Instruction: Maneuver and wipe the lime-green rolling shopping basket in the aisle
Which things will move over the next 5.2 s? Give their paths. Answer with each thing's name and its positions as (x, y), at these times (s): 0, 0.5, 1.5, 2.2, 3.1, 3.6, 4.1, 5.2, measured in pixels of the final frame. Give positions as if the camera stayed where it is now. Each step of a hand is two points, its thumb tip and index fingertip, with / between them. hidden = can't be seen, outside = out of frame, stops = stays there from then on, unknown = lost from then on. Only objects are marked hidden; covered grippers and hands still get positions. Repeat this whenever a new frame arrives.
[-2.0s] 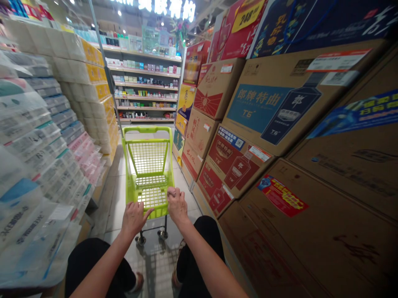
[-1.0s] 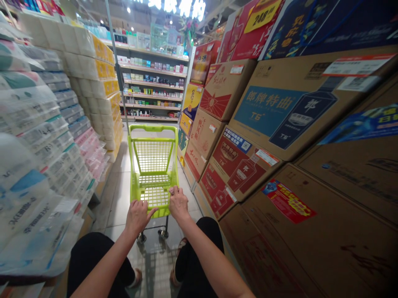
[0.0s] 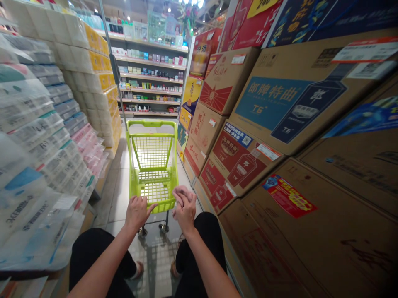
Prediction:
lime-green rolling shopping basket: (152, 167) (151, 166) (152, 164) (150, 158) (143, 159) (141, 157) (138, 156) (136, 155)
small pink cloth: (181, 193) (178, 176) (179, 179) (170, 189) (180, 192) (170, 192) (166, 191) (158, 195)
left hand: (154, 204)/(147, 205) (153, 202)/(146, 204) (152, 198)/(145, 200) (162, 192)/(157, 195) (153, 194)/(156, 188) (149, 189)/(152, 183) (144, 188)/(147, 184) (143, 187)/(145, 184)
right hand: (182, 202)/(177, 193) (179, 184)/(174, 178) (178, 187)/(174, 183) (173, 193)/(168, 189) (181, 198)/(179, 189) (171, 198)/(169, 189) (165, 197)/(162, 191) (157, 200)/(160, 187)

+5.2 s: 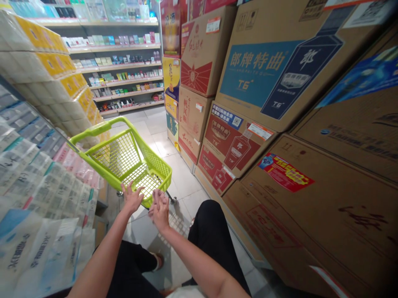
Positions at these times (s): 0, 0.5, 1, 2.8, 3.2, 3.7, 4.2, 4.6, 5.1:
lime-green rolling shopping basket: (126, 163) (124, 162) (124, 160) (125, 164) (130, 162) (132, 162) (131, 172) (129, 181) (132, 182)
small pink cloth: (158, 198) (156, 200) (160, 197) (172, 185) (166, 193) (176, 190) (192, 178) (191, 175) (203, 174)
left hand: (142, 193)/(144, 188) (142, 191)/(143, 187) (144, 190)/(145, 185) (139, 201)/(141, 194) (149, 194)/(149, 189) (160, 184)/(157, 185) (151, 182)/(145, 184) (154, 186)/(148, 189) (155, 187)/(149, 190)
right hand: (158, 203)/(158, 189) (157, 205)/(153, 196) (156, 205)/(157, 191) (172, 188)/(171, 180) (165, 198)/(166, 187) (174, 196)/(173, 185) (188, 183)/(190, 173) (188, 181)/(185, 174) (197, 178)/(197, 168)

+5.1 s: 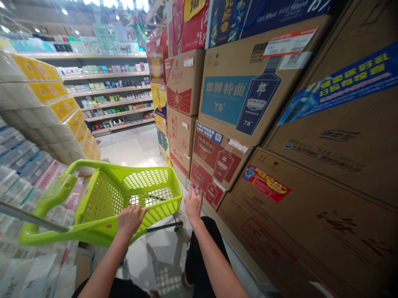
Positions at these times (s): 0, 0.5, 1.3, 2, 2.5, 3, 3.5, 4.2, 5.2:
lime-green rolling shopping basket: (121, 204) (126, 201) (127, 198) (127, 198) (129, 198) (131, 196) (129, 197) (126, 197) (125, 199)
small pink cloth: (194, 190) (176, 195) (185, 191) (184, 190) (184, 190) (177, 193) (178, 193) (183, 191) (164, 205)
left hand: (145, 208)/(139, 212) (138, 210)/(130, 213) (140, 209)/(133, 212) (141, 209)/(135, 213) (143, 209)/(136, 213) (144, 207)/(137, 211) (142, 206)/(136, 211) (141, 208)/(134, 212) (138, 209)/(131, 213)
right hand: (189, 194)/(188, 184) (178, 200)/(173, 194) (176, 194)/(180, 188) (183, 192)/(181, 193) (185, 196)/(180, 190) (178, 199)/(172, 193) (180, 202)/(175, 191) (184, 199)/(183, 189) (166, 212)/(161, 208)

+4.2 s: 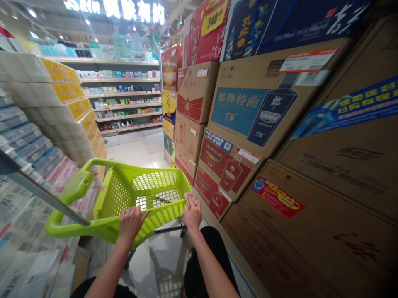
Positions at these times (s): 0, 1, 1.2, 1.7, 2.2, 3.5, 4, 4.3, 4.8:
small pink cloth: (189, 199) (169, 211) (185, 207) (166, 212) (177, 208) (178, 213) (174, 211) (189, 205) (187, 200)
right hand: (189, 207)/(189, 196) (170, 218)/(165, 214) (187, 212)/(182, 209) (165, 217)/(161, 214) (176, 212)/(173, 209) (180, 218)/(175, 215) (175, 214)/(169, 214) (186, 210)/(182, 204) (188, 203)/(185, 196)

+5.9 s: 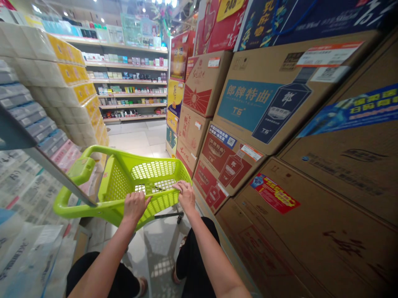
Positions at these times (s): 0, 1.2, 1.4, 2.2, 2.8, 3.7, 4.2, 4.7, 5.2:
lime-green rolling shopping basket: (135, 184) (135, 185) (136, 182) (135, 188) (133, 190) (131, 188) (127, 187) (124, 188) (124, 189)
small pink cloth: (180, 185) (170, 188) (147, 191) (155, 194) (156, 194) (154, 196) (175, 192) stops
left hand: (149, 197)/(142, 199) (128, 200)/(120, 201) (131, 198)/(124, 199) (130, 205)/(123, 195) (129, 206)/(123, 193) (125, 200)/(118, 192) (120, 196)/(113, 200) (114, 197)/(108, 201) (112, 198)/(106, 201)
right hand: (178, 192)/(173, 185) (170, 191)/(166, 188) (147, 199)/(144, 191) (156, 200)/(150, 193) (157, 199)/(152, 194) (155, 204)/(150, 195) (175, 198)/(171, 192) stops

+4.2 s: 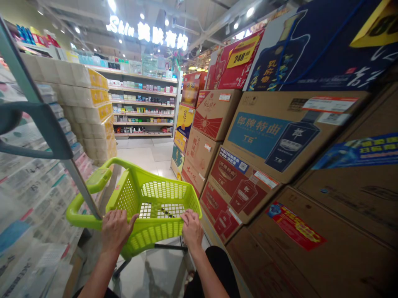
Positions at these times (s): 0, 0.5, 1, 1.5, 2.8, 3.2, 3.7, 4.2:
small pink cloth: (188, 215) (189, 215) (186, 214) (166, 214) (187, 211) (179, 214) (181, 214) (187, 212)
left hand: (136, 216)/(127, 219) (130, 216)/(122, 220) (128, 216)/(120, 220) (132, 216)/(126, 220) (135, 218)/(129, 221) (129, 219)/(123, 223) (131, 220)/(126, 225) (133, 219)/(128, 224)
right hand: (188, 222)/(183, 214) (191, 222)/(186, 214) (188, 221)/(184, 213) (167, 224)/(162, 213) (186, 216)/(183, 210) (178, 219)/(174, 214) (181, 220)/(177, 213) (187, 216)/(183, 211)

